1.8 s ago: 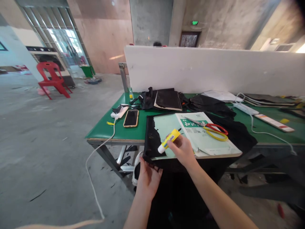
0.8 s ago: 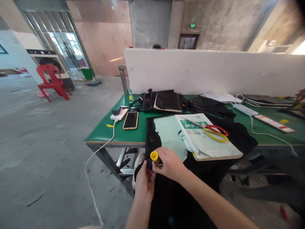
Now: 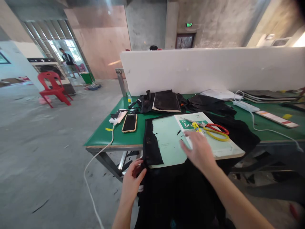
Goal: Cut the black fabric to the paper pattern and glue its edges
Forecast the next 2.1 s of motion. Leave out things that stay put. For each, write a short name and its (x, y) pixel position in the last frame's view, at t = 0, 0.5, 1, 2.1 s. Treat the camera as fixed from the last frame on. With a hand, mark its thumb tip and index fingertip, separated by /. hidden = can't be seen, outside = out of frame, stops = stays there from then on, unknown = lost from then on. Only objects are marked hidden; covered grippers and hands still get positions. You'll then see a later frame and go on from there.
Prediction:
left hand: (146, 168)/(142, 161) (143, 167)/(142, 165) (142, 176)/(139, 176) (143, 159)/(140, 156)
right hand: (182, 143)/(184, 136) (160, 171)/(157, 156) (158, 171)/(152, 158) (160, 159)/(160, 162)

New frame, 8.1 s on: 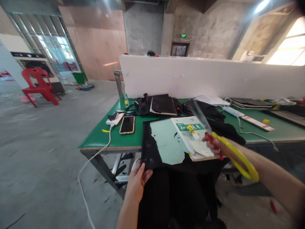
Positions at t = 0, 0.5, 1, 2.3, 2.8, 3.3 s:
scissors with red and yellow handles: hidden (195, 190) (200, 179) (157, 116) (151, 117) (151, 119)
large black fabric piece: (155, 164) (155, 165) (155, 165) hidden (152, 158) (152, 157)

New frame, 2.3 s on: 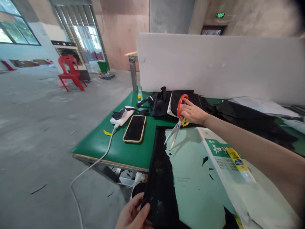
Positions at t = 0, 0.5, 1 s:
scissors with red and yellow handles: (178, 124) (169, 125) (168, 128)
right hand: (181, 114)/(181, 116) (172, 114)/(171, 117) (168, 117)/(169, 120)

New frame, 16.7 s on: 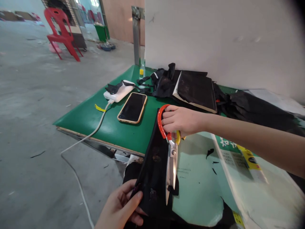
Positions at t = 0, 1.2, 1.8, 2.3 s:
right hand: (170, 132)/(171, 133) (168, 133)/(172, 135) (173, 134)/(178, 136) (176, 132)/(176, 133)

